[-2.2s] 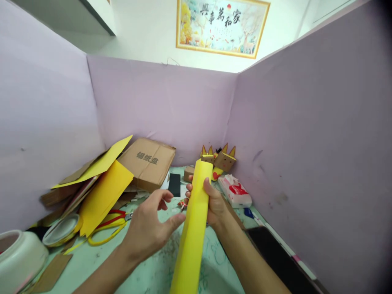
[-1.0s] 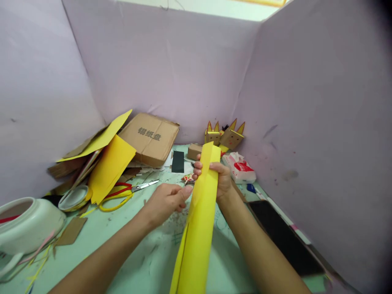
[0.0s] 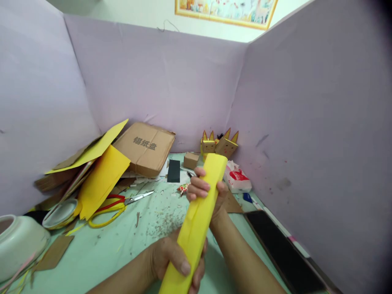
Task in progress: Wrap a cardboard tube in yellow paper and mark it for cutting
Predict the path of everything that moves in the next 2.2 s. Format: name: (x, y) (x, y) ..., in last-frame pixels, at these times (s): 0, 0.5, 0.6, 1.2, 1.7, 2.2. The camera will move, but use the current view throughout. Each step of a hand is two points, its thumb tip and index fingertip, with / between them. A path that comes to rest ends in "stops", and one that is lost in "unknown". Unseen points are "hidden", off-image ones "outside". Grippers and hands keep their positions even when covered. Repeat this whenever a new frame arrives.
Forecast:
cardboard tube wrapped in yellow paper: (196, 222) (187, 209) (186, 213) (187, 191) (189, 199) (192, 201)
left hand: (188, 271)/(206, 249) (195, 236)/(193, 222) (190, 241)/(194, 228) (185, 235)/(191, 221) (186, 232)/(186, 223) (182, 238)/(184, 230)
right hand: (216, 185)/(200, 177) (186, 181)/(186, 177) (187, 188)/(182, 179) (183, 179)/(182, 175) (184, 177)/(187, 170) (211, 149)/(210, 148)

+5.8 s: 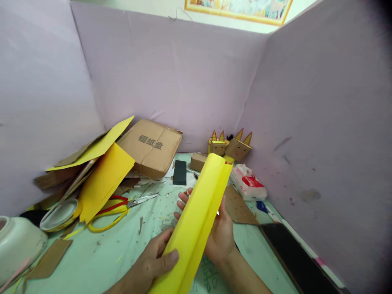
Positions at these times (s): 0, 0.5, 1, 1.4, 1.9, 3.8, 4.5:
cardboard tube wrapped in yellow paper: (195, 222) (179, 213) (176, 212) (176, 210) (176, 216) (229, 188) (223, 193)
left hand: (180, 250)/(187, 235) (173, 237)/(177, 217) (173, 234)/(164, 203) (171, 235)/(173, 202) (168, 238)/(178, 208) (122, 201)/(113, 218) unknown
right hand: (222, 193)/(193, 190) (189, 210)/(184, 204) (188, 211)/(183, 222) (188, 211)/(183, 218) (188, 212)/(180, 210) (243, 185)/(232, 178) (241, 182)/(219, 180)

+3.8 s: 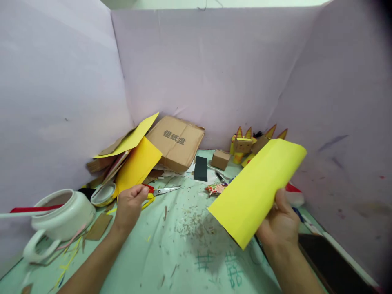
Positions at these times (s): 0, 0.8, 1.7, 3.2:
cardboard tube wrapped in yellow paper: (258, 188) (251, 192) (276, 182) (274, 174)
scissors with red and yellow handles: (150, 194) hidden (184, 228) (192, 235)
right hand: (277, 185)/(262, 177) (275, 182)/(248, 177) (304, 184)/(279, 171) (282, 190)/(268, 175)

